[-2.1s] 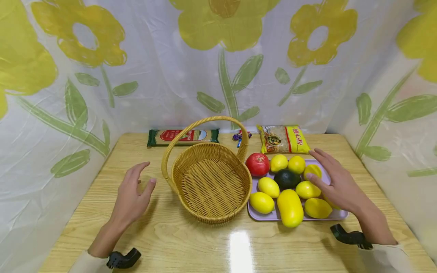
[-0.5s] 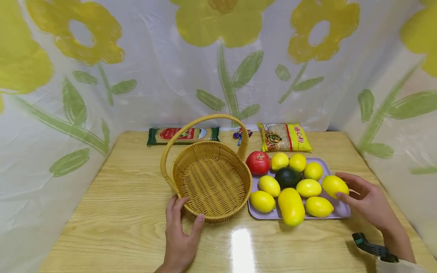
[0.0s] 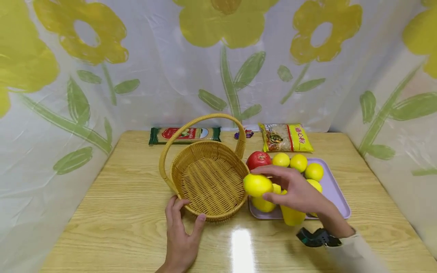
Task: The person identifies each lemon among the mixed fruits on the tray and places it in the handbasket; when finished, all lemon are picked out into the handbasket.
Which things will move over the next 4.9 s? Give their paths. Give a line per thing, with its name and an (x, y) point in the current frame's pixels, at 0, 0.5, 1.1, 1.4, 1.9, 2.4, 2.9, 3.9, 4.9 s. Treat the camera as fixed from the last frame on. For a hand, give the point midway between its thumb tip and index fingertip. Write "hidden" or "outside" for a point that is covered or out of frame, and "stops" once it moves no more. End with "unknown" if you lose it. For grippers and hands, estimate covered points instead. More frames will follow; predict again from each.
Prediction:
yellow lemon: (257, 185) (217, 200) (189, 186) stops
yellow lemon: (320, 207) (320, 207) (320, 207) (320, 207) (319, 206) (323, 198) (257, 177) (192, 170) (192, 170)
right hand: (252, 182) (208, 197) (229, 193) (292, 184) (316, 199) (318, 193) (252, 174) (249, 167) (307, 171)

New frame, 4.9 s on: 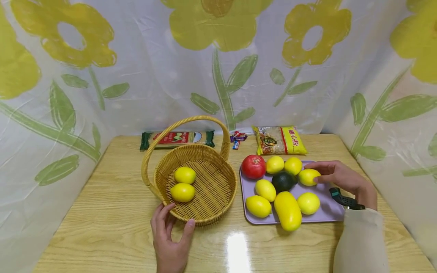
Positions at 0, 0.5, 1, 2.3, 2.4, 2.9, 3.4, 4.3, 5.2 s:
yellow lemon: (309, 177) (286, 163) (222, 195) (192, 204) stops
yellow lemon: (293, 166) (293, 166) (293, 166) (293, 166) (293, 166) (294, 166) (297, 165) (219, 198) (210, 190)
right hand: (301, 173) (281, 161) (214, 192) (288, 148) (289, 150) (291, 165) (293, 163) (213, 195) (287, 188)

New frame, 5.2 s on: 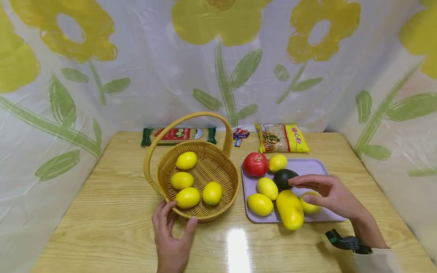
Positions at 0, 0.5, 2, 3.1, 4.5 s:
yellow lemon: (311, 202) (312, 202) (226, 191) (202, 202) (202, 202)
yellow lemon: (277, 163) (277, 163) (277, 163) (277, 163) (223, 190)
right hand: (290, 187) (309, 196) (217, 190) (272, 154) (216, 188)

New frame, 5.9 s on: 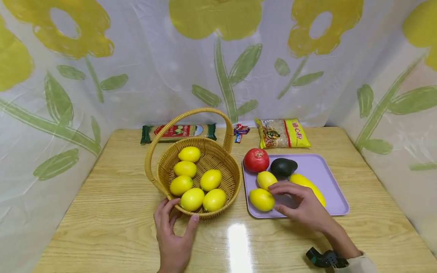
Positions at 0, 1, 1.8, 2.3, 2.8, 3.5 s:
yellow lemon: (262, 199) (262, 183) (210, 180) stops
right hand: (265, 200) (258, 183) (210, 180) (255, 175) (268, 175) (256, 176)

